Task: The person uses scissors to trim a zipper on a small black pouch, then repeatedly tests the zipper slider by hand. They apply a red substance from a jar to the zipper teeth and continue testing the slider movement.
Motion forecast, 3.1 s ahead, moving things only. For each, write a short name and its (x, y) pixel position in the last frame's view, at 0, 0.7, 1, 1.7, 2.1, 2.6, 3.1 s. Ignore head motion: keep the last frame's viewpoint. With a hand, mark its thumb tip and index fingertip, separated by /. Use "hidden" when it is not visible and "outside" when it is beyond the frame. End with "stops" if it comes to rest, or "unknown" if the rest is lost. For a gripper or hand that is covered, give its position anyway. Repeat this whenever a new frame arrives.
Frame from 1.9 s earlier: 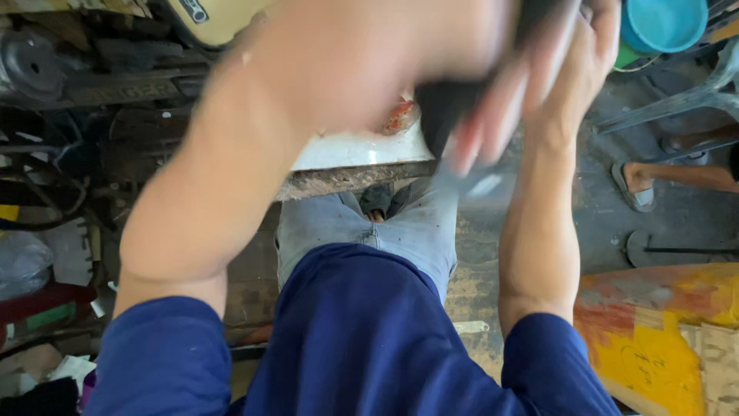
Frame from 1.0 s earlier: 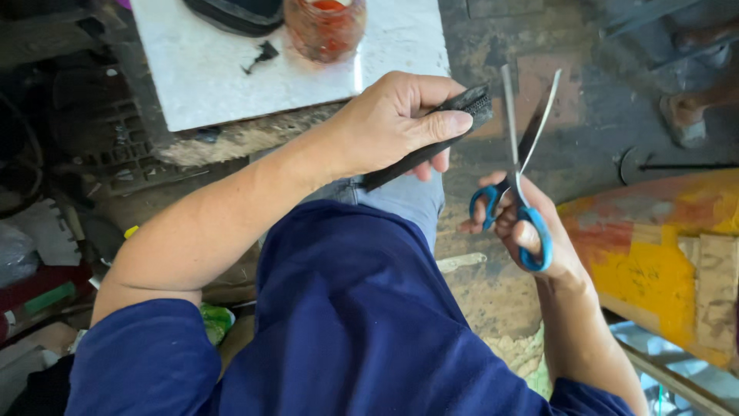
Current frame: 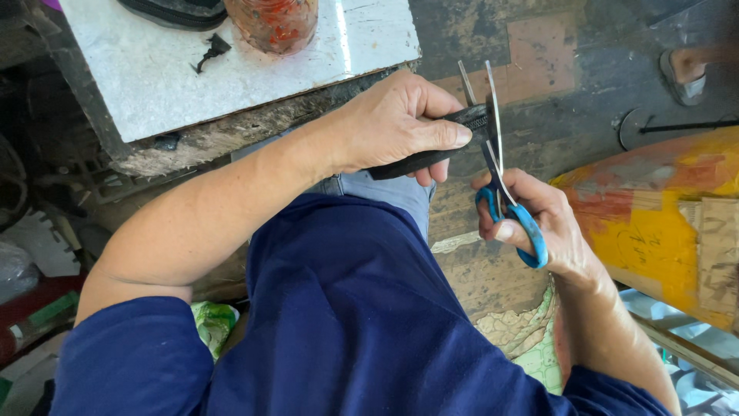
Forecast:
black zipper strip: (432, 155) (439, 158) (442, 158) (447, 163) (444, 165) (450, 165) (445, 159)
left hand: (471, 138)/(454, 161) (484, 136)/(474, 159) (484, 138)/(477, 157) (490, 144)/(481, 163) (489, 147)/(485, 165) (497, 151)/(485, 169) (492, 145)/(485, 164)

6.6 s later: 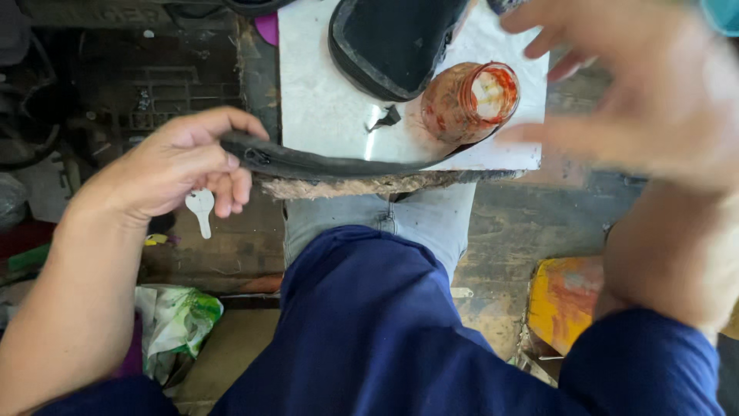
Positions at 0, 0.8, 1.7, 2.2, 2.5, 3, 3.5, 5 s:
black zipper strip: (346, 168) (362, 155) (409, 149) (415, 144) (422, 148) (430, 148) (439, 144) (429, 145)
left hand: (238, 163)/(271, 140) (236, 149)/(268, 117) (631, 195)/(608, 157) (483, 155)/(490, 143) (491, 156)/(506, 150) (502, 165)/(509, 157) (513, 156)/(513, 155) (507, 158)/(508, 155)
right hand: (500, 148)/(500, 35) (481, 165)/(490, 151) unknown

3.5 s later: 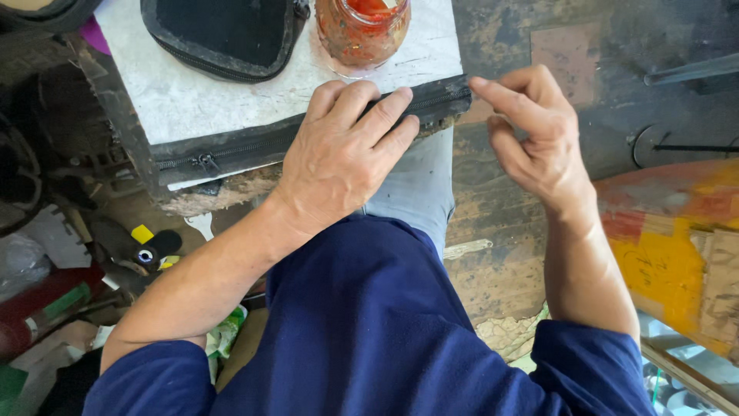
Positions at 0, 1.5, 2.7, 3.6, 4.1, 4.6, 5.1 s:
black zipper strip: (314, 132) (305, 135) (302, 135) (293, 141) (297, 139) (301, 135) (313, 132)
left hand: (403, 123)/(408, 120) (400, 126)/(403, 121) (400, 129)/(404, 120) (387, 129)/(388, 128) (393, 130)/(396, 122) (387, 118)/(399, 117) (402, 116)/(412, 113)
right hand: (501, 114)/(478, 80) (492, 91)/(454, 79) (479, 80)/(452, 80) unknown

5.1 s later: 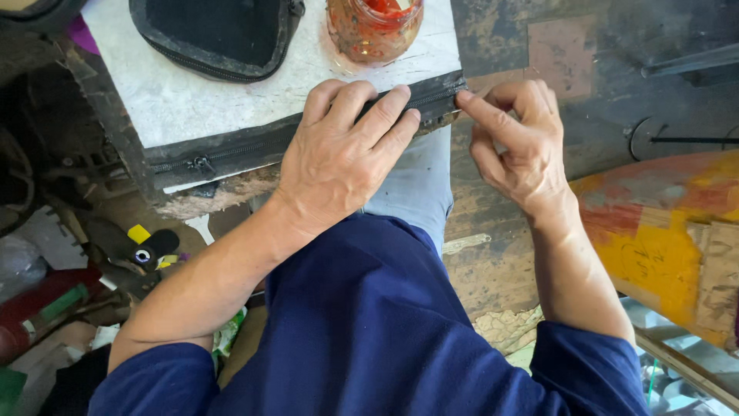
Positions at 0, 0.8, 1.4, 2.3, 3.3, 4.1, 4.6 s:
right hand: (487, 120)/(466, 93) (495, 117)/(467, 92) (483, 117)/(454, 86) (502, 122)/(479, 91) (502, 105)/(479, 89) (498, 119)/(473, 93) (486, 135)/(472, 110)

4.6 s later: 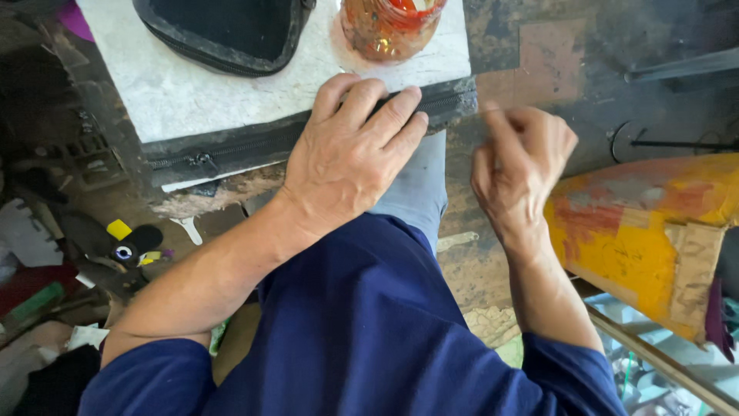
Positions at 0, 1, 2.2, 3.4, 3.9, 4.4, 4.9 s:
left hand: (414, 122)/(419, 118) (404, 130)/(417, 110) (390, 145)/(400, 126) (366, 138)/(372, 133) (339, 142)/(342, 138) (317, 146)/(315, 142) (316, 147)/(318, 141)

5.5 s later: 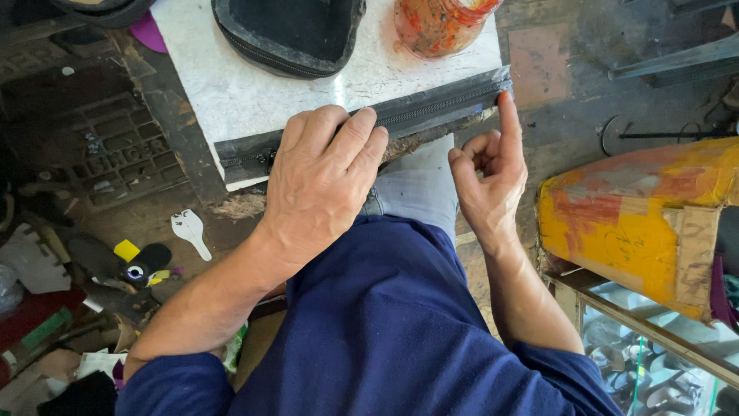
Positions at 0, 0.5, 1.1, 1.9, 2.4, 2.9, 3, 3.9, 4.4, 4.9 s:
black zipper strip: (367, 122) (364, 125) (362, 126) (423, 121) (417, 123) (421, 116) stops
left hand: (380, 138)/(380, 132) (377, 143)/(377, 132) (372, 144)/(371, 135) (425, 129)/(421, 142) (360, 142)/(354, 153) (369, 138)/(372, 130) (372, 145)/(375, 129) (378, 137)/(382, 124) stops
right hand: (456, 153)/(509, 93) (435, 162)/(479, 102) (410, 168)/(425, 122) unknown

